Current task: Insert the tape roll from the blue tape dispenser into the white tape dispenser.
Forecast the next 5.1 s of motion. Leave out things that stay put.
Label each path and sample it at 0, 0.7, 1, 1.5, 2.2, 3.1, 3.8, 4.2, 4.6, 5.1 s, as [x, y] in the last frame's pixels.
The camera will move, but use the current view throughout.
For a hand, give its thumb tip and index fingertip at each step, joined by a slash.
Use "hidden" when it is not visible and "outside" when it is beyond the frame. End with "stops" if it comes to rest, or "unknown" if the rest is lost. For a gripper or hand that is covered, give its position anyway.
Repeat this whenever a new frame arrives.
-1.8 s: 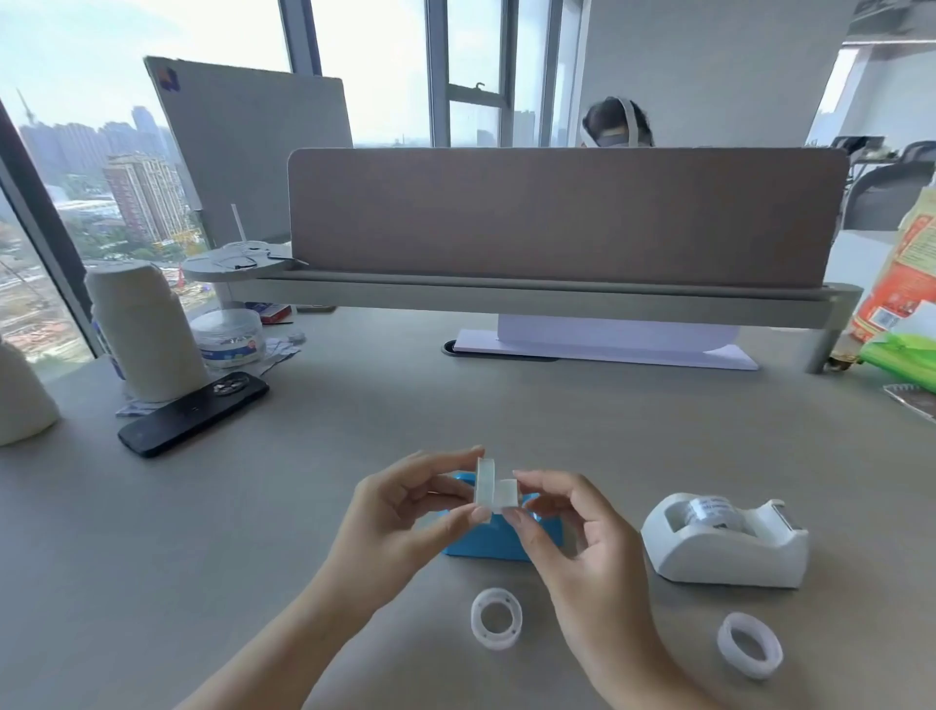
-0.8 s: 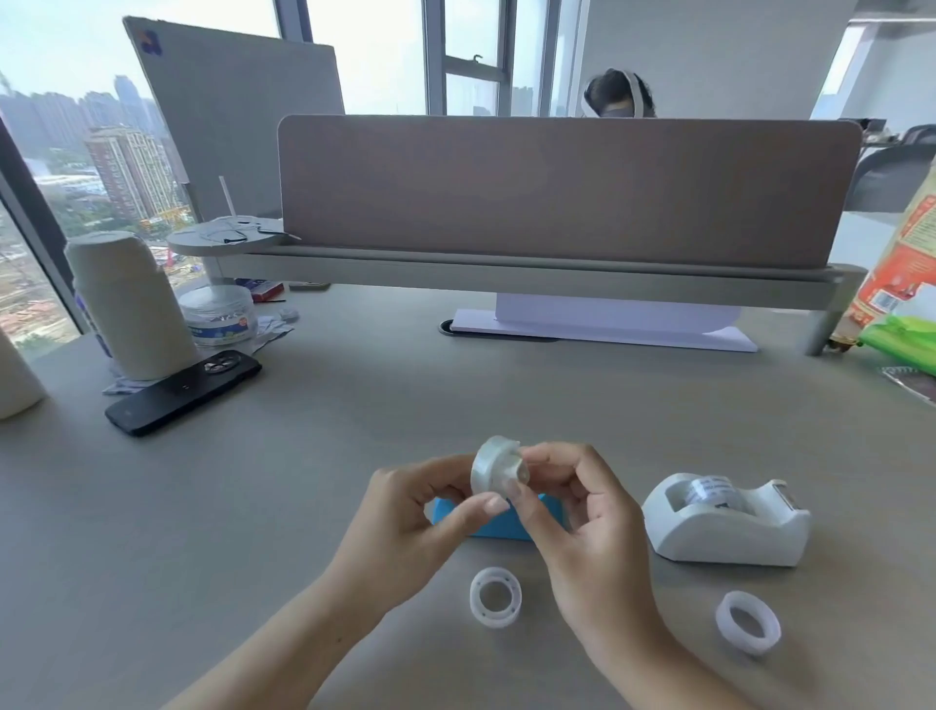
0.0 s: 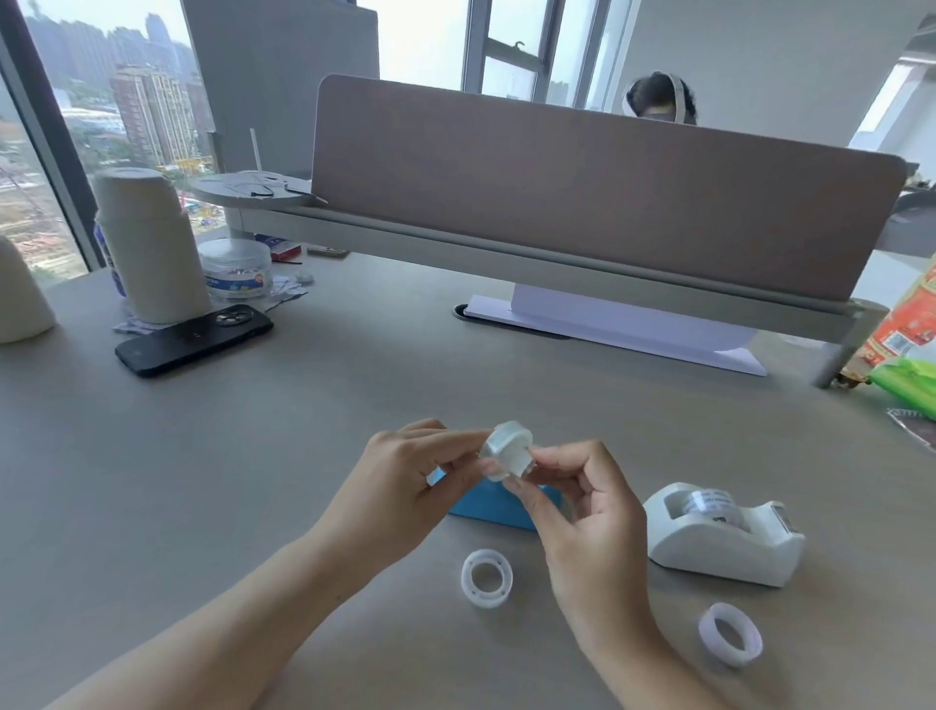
left hand: [492, 453]/[509, 437] [486, 472]/[515, 434] [483, 473]/[512, 434] [479, 478]/[507, 451] [487, 455]/[506, 422] [493, 471]/[496, 411] [494, 459]/[503, 420] [489, 458]/[506, 422] [486, 450]/[498, 413] [474, 442]/[489, 402]
right hand: [505, 477]/[532, 468] [517, 470]/[542, 470] [514, 473]/[539, 469] [510, 473]/[537, 467] [533, 462]/[530, 418] [517, 465]/[521, 419] [514, 463]/[510, 433] [517, 467]/[514, 434] [518, 454]/[516, 438] [508, 458]/[513, 426]

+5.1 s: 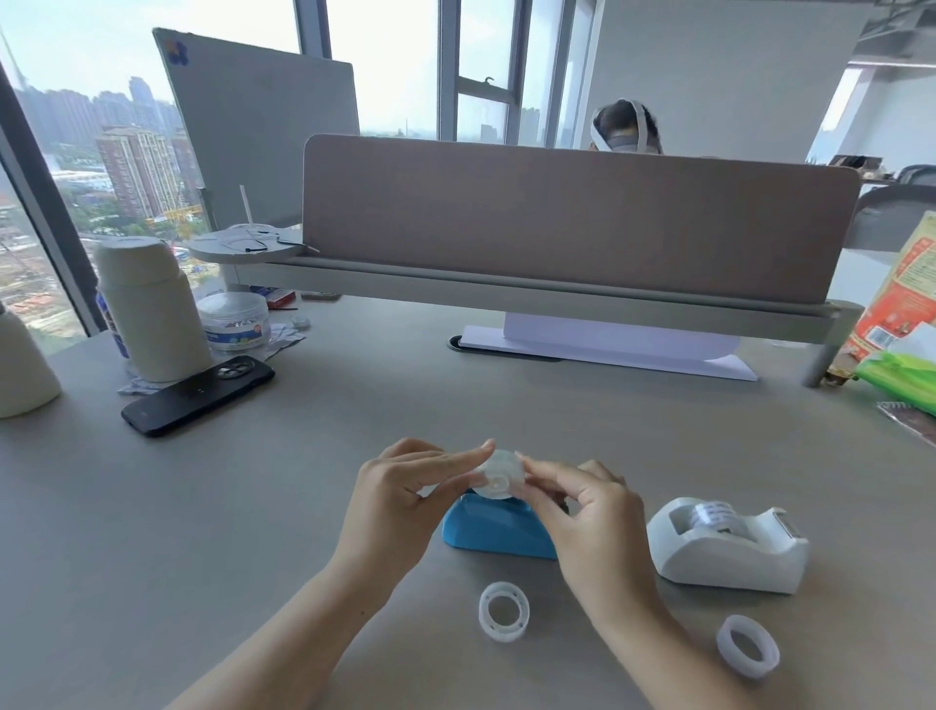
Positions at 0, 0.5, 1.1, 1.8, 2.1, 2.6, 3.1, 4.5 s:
left hand: [480, 477]/[490, 436] [466, 479]/[480, 458] [476, 519]/[476, 471] [480, 514]/[481, 473] stops
right hand: [513, 489]/[515, 456] [507, 499]/[502, 467] [507, 494]/[498, 472] [514, 499]/[505, 460] [502, 488]/[494, 459] [516, 491]/[503, 491] [508, 476]/[515, 493] [503, 482]/[514, 486]

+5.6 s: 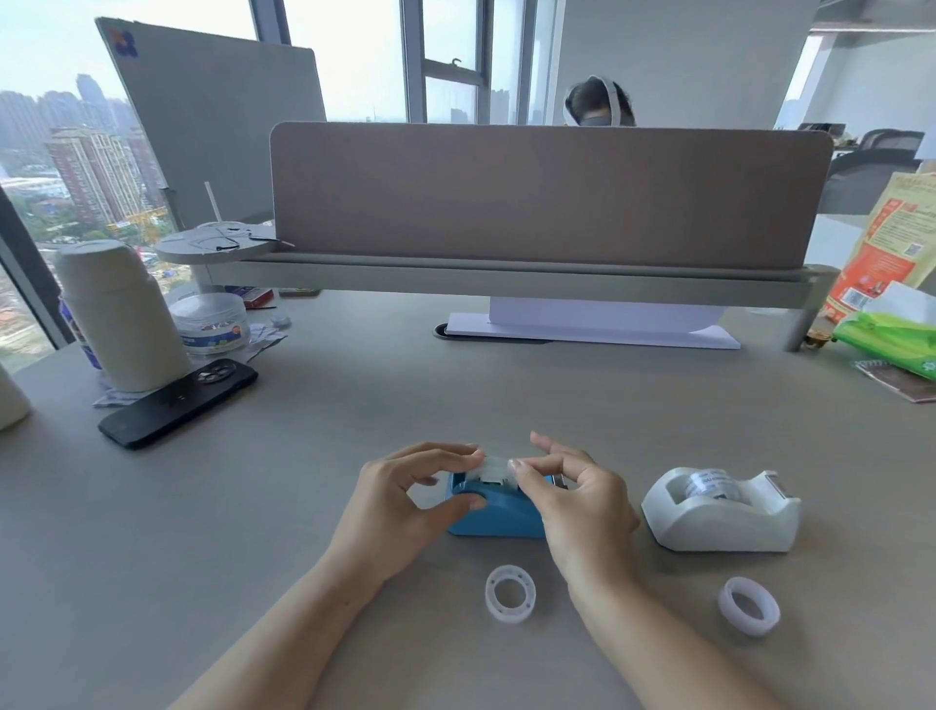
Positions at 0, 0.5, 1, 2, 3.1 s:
right hand: [511, 456]/[516, 455] [528, 448]/[522, 459] [580, 446]/[577, 447] [574, 477]/[568, 481] [596, 504]/[562, 486]

